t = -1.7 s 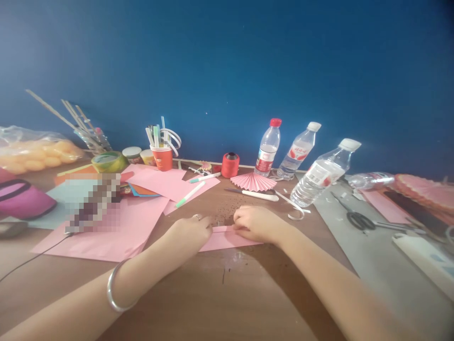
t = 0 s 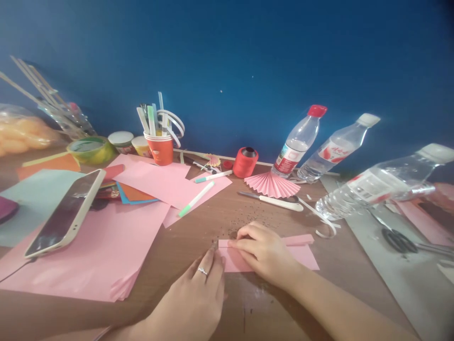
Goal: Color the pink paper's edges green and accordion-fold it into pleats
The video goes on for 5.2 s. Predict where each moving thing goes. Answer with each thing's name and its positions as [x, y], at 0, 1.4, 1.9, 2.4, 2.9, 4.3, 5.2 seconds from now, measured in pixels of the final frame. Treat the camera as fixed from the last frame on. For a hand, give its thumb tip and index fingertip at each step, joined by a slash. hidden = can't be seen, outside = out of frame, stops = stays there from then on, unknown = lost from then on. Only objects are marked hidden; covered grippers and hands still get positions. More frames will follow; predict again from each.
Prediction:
pink paper with green edges: [264, 254] [242, 251] [238, 252] [245, 251] [255, 250] [249, 249] [246, 240]
left hand: [223, 283]/[225, 268] [210, 242]/[228, 239] [211, 243]/[231, 241] [202, 258]/[220, 241] [201, 259]/[219, 240] [224, 282]/[232, 242] [229, 229]/[231, 233]
right hand: [242, 245]/[231, 248] [242, 243]/[236, 243] [243, 243]/[237, 244] [245, 243]/[240, 245] [279, 242]/[277, 243] [277, 278]/[271, 225] [264, 231]/[260, 227]

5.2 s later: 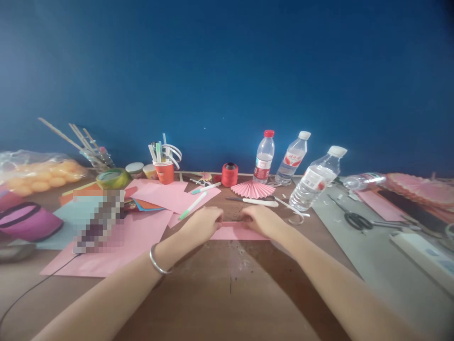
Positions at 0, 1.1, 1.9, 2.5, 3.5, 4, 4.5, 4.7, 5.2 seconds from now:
left hand: [219, 222]/[220, 226] [213, 239]/[218, 243] [210, 241]/[218, 243] [211, 236]/[219, 237] [213, 235]/[221, 239] [210, 252]/[219, 249] [220, 257]/[228, 240] [220, 258]/[231, 242] [216, 261]/[230, 246]
right hand: [247, 224]/[244, 221] [235, 238]/[234, 240] [240, 236]/[234, 236] [239, 232]/[239, 237] [238, 233]/[236, 238] [236, 238]/[238, 237] [254, 235]/[251, 240] [246, 246]/[248, 241] [246, 249]/[252, 243]

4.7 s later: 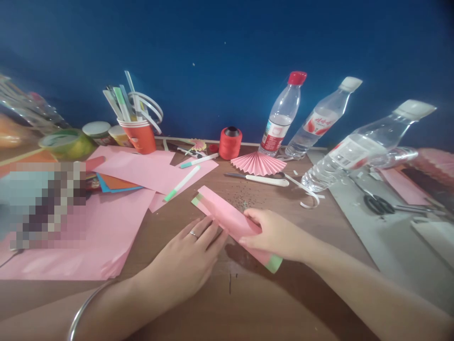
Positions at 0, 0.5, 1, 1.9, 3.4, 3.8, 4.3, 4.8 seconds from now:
pink paper with green edges: [234, 225] [232, 225] [231, 225] [231, 223] [228, 224] stops
left hand: [214, 253]/[228, 231] [209, 255]/[227, 235] [211, 253]/[225, 233] [219, 262]/[232, 243] [217, 263]/[231, 242] [217, 264]/[231, 238] [209, 239]/[213, 220] [215, 249]/[229, 233]
right hand: [248, 238]/[250, 231] [247, 240]/[255, 234] [250, 239]/[257, 237] [244, 233]/[239, 219] [241, 238]/[238, 228] [239, 237]/[240, 230] [239, 237]/[239, 227] [237, 237]/[242, 230]

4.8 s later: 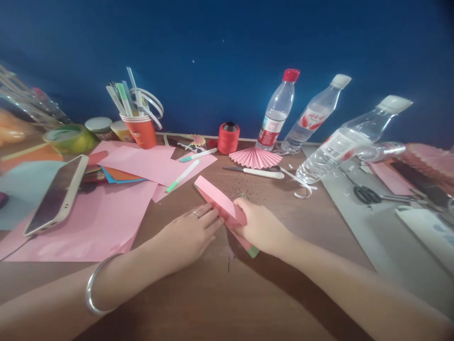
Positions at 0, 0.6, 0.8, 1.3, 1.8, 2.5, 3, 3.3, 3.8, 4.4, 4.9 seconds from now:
left hand: [214, 236]/[227, 222] [220, 257]/[236, 232] [224, 263]/[238, 235] [226, 263]/[242, 240] [227, 265]/[245, 244] [232, 271]/[250, 246] [223, 251]/[235, 228] [210, 228]/[213, 207] [199, 220]/[213, 208] [197, 217]/[209, 218] [206, 226]/[207, 227]
right hand: [235, 224]/[239, 218] [251, 242]/[240, 214] [253, 241]/[239, 211] [250, 242]/[241, 217] [249, 248]/[243, 221] [256, 239]/[246, 199] [252, 208]/[257, 213] [248, 207]/[254, 211] [245, 217]/[244, 219] [240, 227]/[236, 228] [244, 225]/[247, 227]

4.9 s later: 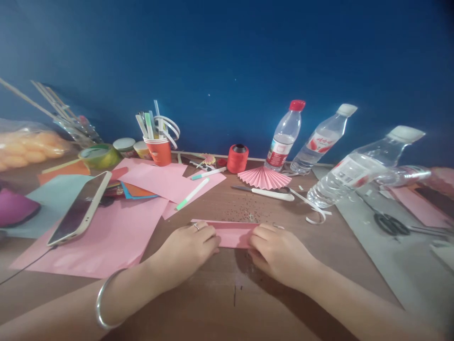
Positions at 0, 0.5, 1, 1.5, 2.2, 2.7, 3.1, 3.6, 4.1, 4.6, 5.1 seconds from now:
pink paper with green edges: [234, 235] [234, 232] [235, 235] [234, 233] [234, 233] [236, 233] [232, 234] [229, 235] [229, 235] [228, 237] [223, 233]
left hand: [213, 247]/[214, 247] [214, 242]/[217, 245] [204, 246]/[217, 254] [205, 245]/[218, 255] [198, 244]/[214, 257] [215, 244]/[227, 248] [202, 260]/[213, 255] [187, 260]/[203, 251] unknown
right hand: [253, 249]/[257, 252] [252, 241]/[253, 247] [252, 241]/[255, 246] [255, 238]/[263, 244] [258, 237]/[262, 243] [253, 244]/[247, 246] [250, 241]/[241, 239] [251, 239]/[241, 239] [251, 241]/[241, 240] [250, 249]/[234, 242] [253, 241]/[247, 250]

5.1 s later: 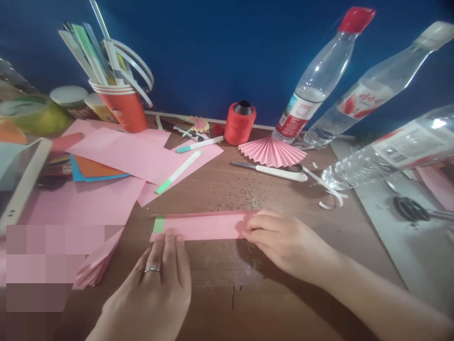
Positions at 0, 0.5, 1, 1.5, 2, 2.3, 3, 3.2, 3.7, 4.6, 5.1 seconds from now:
pink paper with green edges: [216, 225] [214, 224] [214, 223] [213, 226] [210, 226] [211, 223] [220, 224] [226, 223] [219, 225] [209, 246] [210, 251]
left hand: [173, 274]/[182, 243] [170, 275]/[197, 239] [171, 277]/[192, 238] [172, 272]/[207, 241] [176, 265]/[215, 236] [173, 264]/[207, 237] [187, 241]/[196, 241] [195, 235]/[199, 239] [191, 229]/[194, 235] [191, 231]/[188, 246] [195, 237]/[192, 239]
right hand: [256, 237]/[247, 244] [256, 231]/[263, 237] [257, 230]/[265, 237] [260, 229]/[252, 235] [238, 236]/[236, 239] [243, 236]/[253, 241] [274, 233]/[270, 233] [264, 239]/[253, 235] [246, 233]/[250, 238] [256, 222]/[259, 235] [246, 235]/[244, 235]

